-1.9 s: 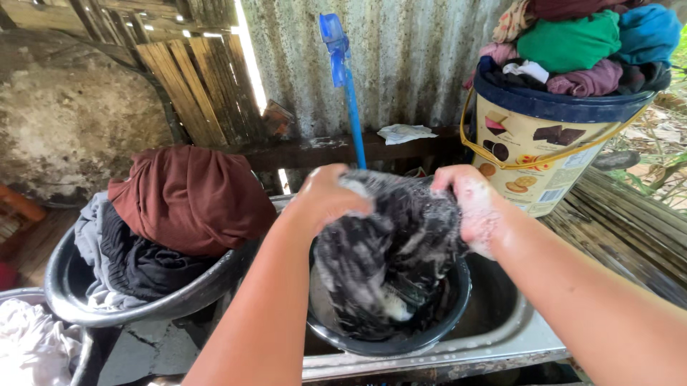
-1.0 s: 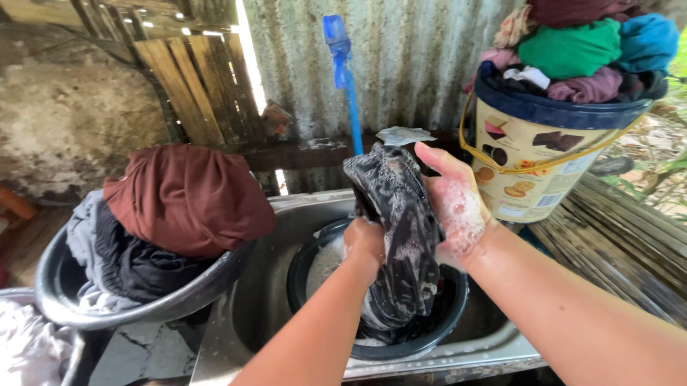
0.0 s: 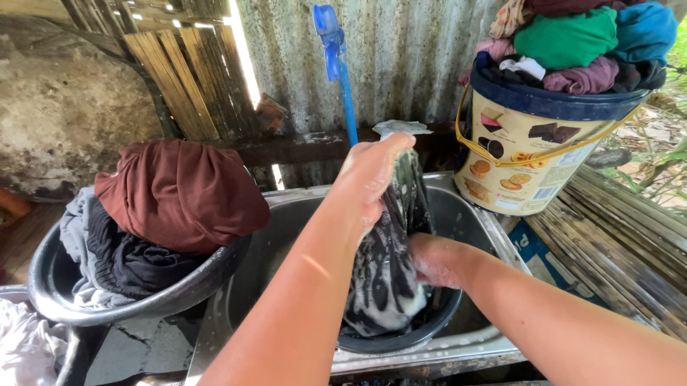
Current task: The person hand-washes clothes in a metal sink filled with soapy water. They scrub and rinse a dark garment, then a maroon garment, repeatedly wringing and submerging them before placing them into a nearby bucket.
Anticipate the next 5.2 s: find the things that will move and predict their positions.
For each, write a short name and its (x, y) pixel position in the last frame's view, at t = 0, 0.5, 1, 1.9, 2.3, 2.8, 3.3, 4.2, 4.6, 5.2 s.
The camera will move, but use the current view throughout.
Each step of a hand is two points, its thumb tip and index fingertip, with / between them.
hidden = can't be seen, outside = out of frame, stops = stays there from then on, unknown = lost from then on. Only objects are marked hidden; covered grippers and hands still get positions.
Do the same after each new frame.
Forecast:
black shorts with red waistband: (391, 252) (395, 244) (396, 234) (369, 247) (394, 254) (398, 261) (381, 253) (378, 250) (390, 255) (393, 287)
left hand: (408, 137)/(411, 151) (427, 129)/(427, 143) (353, 135)/(357, 157) (360, 173)/(351, 183) (380, 199)/(361, 184) (441, 187)/(426, 182) (338, 197)/(331, 188) (364, 164)/(367, 174) (382, 167)/(379, 192) (404, 183)/(398, 187)
right hand: (396, 251)/(383, 258) (397, 263)/(388, 269) (416, 106)/(419, 122) (388, 223)/(382, 221) (388, 164)/(379, 164) (379, 208)/(372, 221) (389, 205)/(387, 207) (370, 263)/(379, 246) (390, 174)/(386, 181) (385, 218)/(367, 226)

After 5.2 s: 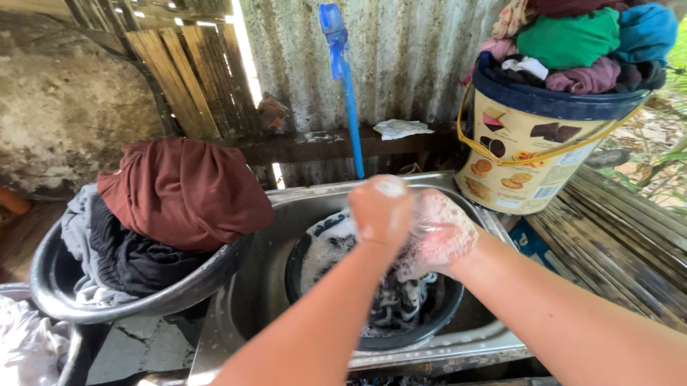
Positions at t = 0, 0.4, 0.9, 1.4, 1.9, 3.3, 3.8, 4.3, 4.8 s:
black shorts with red waistband: (399, 284) (382, 259) (395, 260) (375, 242) (415, 286) (381, 240) (393, 255) (396, 256) (384, 259)
left hand: (409, 181)/(403, 185) (344, 138)/(341, 159) (373, 196)/(363, 206) (375, 149)/(367, 161) (433, 179)/(428, 187) (478, 176)/(454, 197) (386, 205)/(372, 219) (437, 143)/(432, 146) (399, 204)/(389, 211)
right hand: (391, 215)/(373, 224) (402, 273)/(414, 250) (400, 203)/(398, 204) (412, 201)/(399, 219) (410, 172)/(384, 188) (417, 157)/(389, 164) (416, 180)/(413, 198) (419, 160)/(396, 182) (405, 149)/(421, 172)

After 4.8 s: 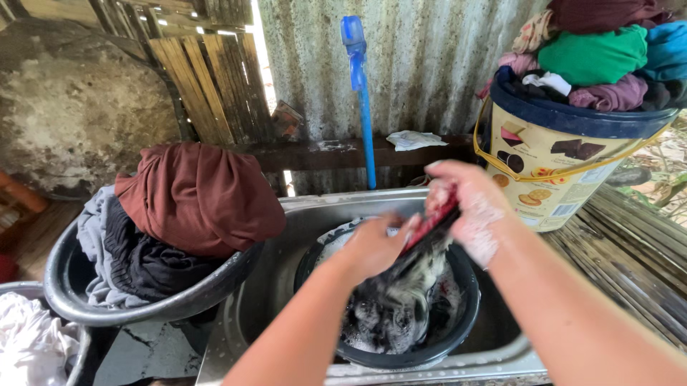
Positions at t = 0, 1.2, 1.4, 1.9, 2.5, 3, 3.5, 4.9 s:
black shorts with red waistband: (403, 273) (421, 285) (411, 278) (399, 246) (417, 273) (422, 277) (409, 267) (410, 301)
left hand: (419, 217)/(407, 224) (439, 221)/(426, 237) (424, 214)/(407, 231) (364, 151)/(360, 142) (387, 184)/(383, 197) (430, 202)/(413, 203) (388, 196)/(376, 208) (477, 239)/(461, 241)
right hand: (427, 162)/(444, 186) (464, 173)/(453, 194) (453, 186)/(445, 211) (472, 176)/(438, 191) (409, 177)/(392, 195) (455, 176)/(439, 190) (415, 223)/(389, 221) (401, 219)/(373, 232)

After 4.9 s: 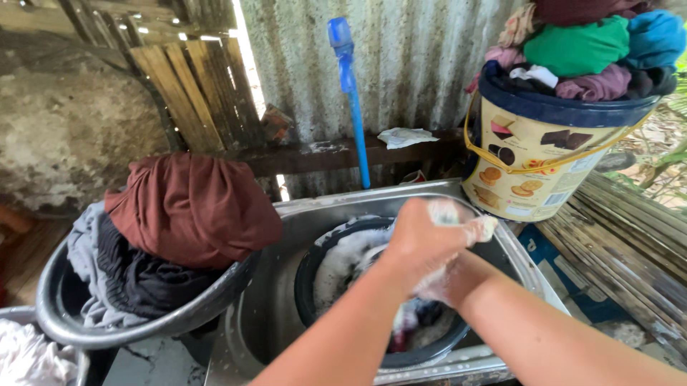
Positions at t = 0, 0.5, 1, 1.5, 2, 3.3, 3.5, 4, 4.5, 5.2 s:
black shorts with red waistband: (413, 300) (409, 259) (412, 288) (396, 273) (408, 265) (430, 267) (423, 284) (406, 270) (395, 277) (427, 260)
left hand: (477, 235)/(461, 238) (373, 222)/(368, 224) (448, 188)/(430, 195) (361, 197)/(370, 218) (380, 223)/(372, 227) (469, 201)/(447, 201) (435, 197)/(423, 214) (386, 224)/(423, 259) (372, 205)/(356, 226) (426, 289)/(411, 272)
right hand: (400, 219)/(372, 233) (405, 194)/(393, 208) (405, 225)/(384, 238) (401, 208)/(375, 222) (450, 186)/(416, 188) (449, 196)/(404, 212) (422, 196)/(392, 216) (422, 191)/(413, 198) (443, 240)/(448, 243) (452, 202)/(438, 205)

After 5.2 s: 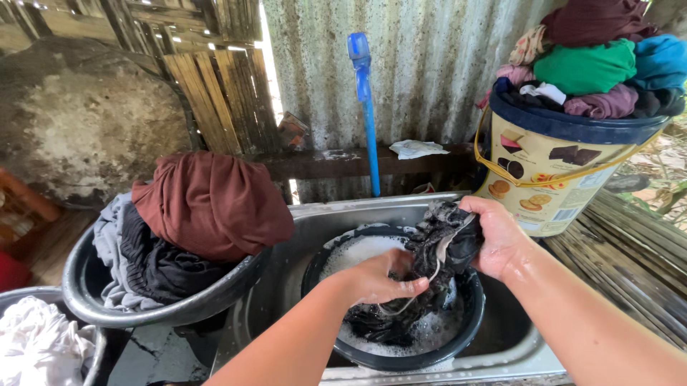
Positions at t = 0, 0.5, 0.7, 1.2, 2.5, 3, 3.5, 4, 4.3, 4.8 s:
black shorts with red waistband: (429, 263) (407, 275) (408, 263) (427, 260) (389, 223) (403, 244) (409, 240) (426, 204) (444, 193) (411, 225)
left hand: (428, 290)/(414, 275) (443, 198)/(415, 210) (435, 174)/(413, 188) (397, 284)/(378, 277) (380, 145)/(346, 155) (446, 144)/(405, 133) (430, 220)/(419, 198) (417, 254)/(404, 232) (396, 262)/(389, 245) (356, 203)/(353, 199)
right hand: (455, 208)/(442, 210) (436, 227)/(411, 207) (442, 213)/(416, 215) (445, 154)/(447, 166) (464, 123)/(454, 116) (428, 131)/(426, 140) (442, 123)/(428, 126) (518, 86)/(494, 82) (589, 72)/(555, 64) (578, 196)/(560, 182)

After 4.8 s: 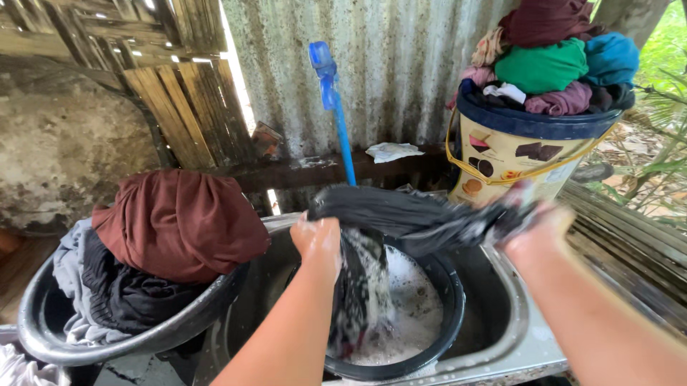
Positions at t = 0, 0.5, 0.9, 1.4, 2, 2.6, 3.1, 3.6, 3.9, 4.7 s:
black shorts with red waistband: (386, 231) (388, 209) (404, 210) (382, 209) (384, 221) (383, 239) (391, 256) (399, 253) (394, 261) (395, 221)
left hand: (331, 212)/(328, 208) (377, 154)/(377, 147) (393, 197)/(380, 178) (334, 222)/(342, 229) (363, 226)/(384, 242) (345, 191)/(390, 206) (409, 182)/(413, 185) (398, 189)/(399, 190) (396, 182)/(388, 175) (342, 201)/(352, 201)
right hand: (545, 192)/(527, 180) (432, 171)/(372, 214) (442, 200)/(408, 187) (423, 187)/(393, 184) (408, 185)/(381, 190) (398, 191)/(390, 200) (376, 239)/(368, 243) (391, 222)/(383, 227) (373, 223)/(375, 209) (411, 178)/(404, 179)

